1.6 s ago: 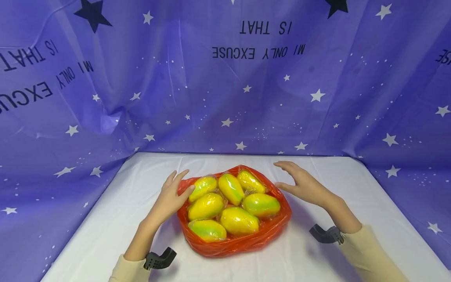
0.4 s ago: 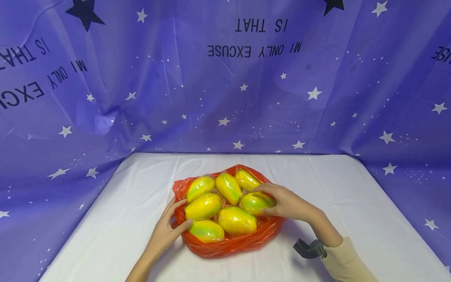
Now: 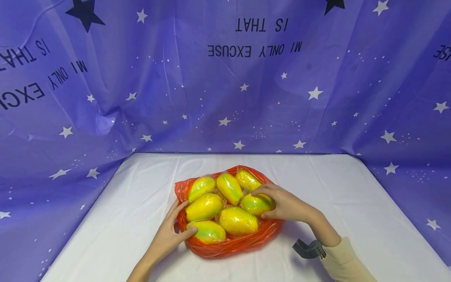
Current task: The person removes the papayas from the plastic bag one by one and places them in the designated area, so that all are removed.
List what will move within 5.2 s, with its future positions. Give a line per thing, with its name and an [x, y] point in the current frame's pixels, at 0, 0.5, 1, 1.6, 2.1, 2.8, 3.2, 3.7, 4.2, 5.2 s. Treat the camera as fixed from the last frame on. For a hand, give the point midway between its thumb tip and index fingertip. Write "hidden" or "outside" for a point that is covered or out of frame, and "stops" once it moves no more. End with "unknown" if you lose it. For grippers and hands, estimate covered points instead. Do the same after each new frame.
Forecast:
plastic-wrapped yellow-green papaya: [257, 204] [257, 205] [257, 203] [257, 201] [256, 196] [257, 189] [260, 182] [265, 176] [274, 177] [289, 178]
right hand: [256, 207] [256, 206] [256, 205] [256, 199] [255, 194] [259, 185] [264, 176] [270, 171] [277, 170] [293, 171]

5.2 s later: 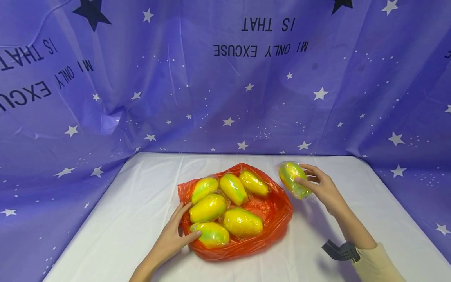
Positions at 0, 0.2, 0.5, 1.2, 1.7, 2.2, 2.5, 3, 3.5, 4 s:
right hand: [298, 172] [300, 172] [301, 174] [298, 175] [297, 176] [296, 177] [296, 176] [297, 175] [294, 174] [279, 181]

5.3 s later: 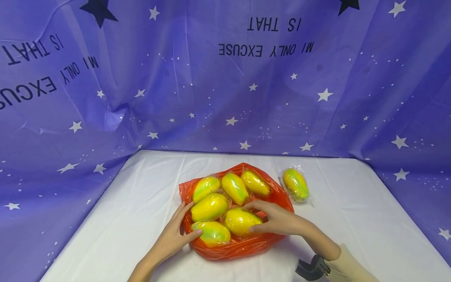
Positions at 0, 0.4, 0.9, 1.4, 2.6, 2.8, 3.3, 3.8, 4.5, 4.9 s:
plastic-wrapped yellow papaya: [244, 222] [244, 222] [243, 222] [245, 220] [251, 212] [255, 206] [265, 198] [271, 194] [282, 187] [287, 185]
right hand: [244, 221] [243, 221] [243, 219] [246, 217] [255, 206] [260, 201] [270, 194] [277, 190] [289, 185] [295, 181]

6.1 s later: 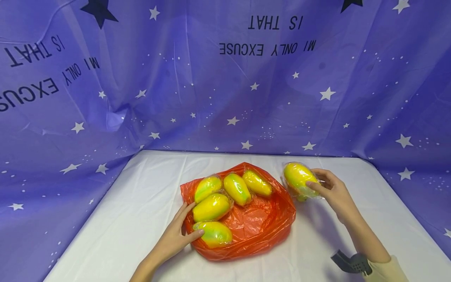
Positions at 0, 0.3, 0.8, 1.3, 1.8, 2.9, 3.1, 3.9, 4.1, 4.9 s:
plastic-wrapped yellow papaya: [302, 180] [306, 179] [313, 176] [319, 175] [323, 177] [321, 184] stops
right hand: [310, 176] [314, 175] [322, 173] [329, 173] [332, 173] [327, 181] [326, 181] [324, 183] [324, 183] [325, 178]

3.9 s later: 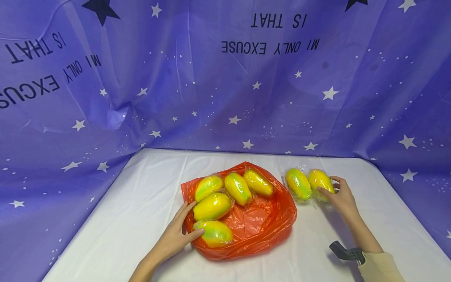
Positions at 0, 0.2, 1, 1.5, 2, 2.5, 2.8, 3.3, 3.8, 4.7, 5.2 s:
right hand: [326, 184] [325, 183] [326, 178] [316, 173] [296, 176] [271, 185] [256, 193] [238, 208] [228, 216] [216, 230] [216, 230]

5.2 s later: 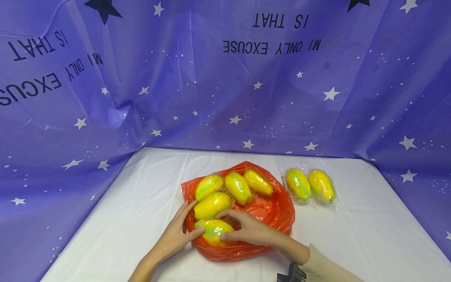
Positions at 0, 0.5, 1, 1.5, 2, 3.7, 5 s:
plastic-wrapped yellow-green papaya: [215, 233] [221, 232] [228, 228] [242, 216] [258, 204] [313, 183] [345, 177]
right hand: [216, 229] [222, 228] [232, 224] [246, 212] [264, 200] [320, 182] [354, 177]

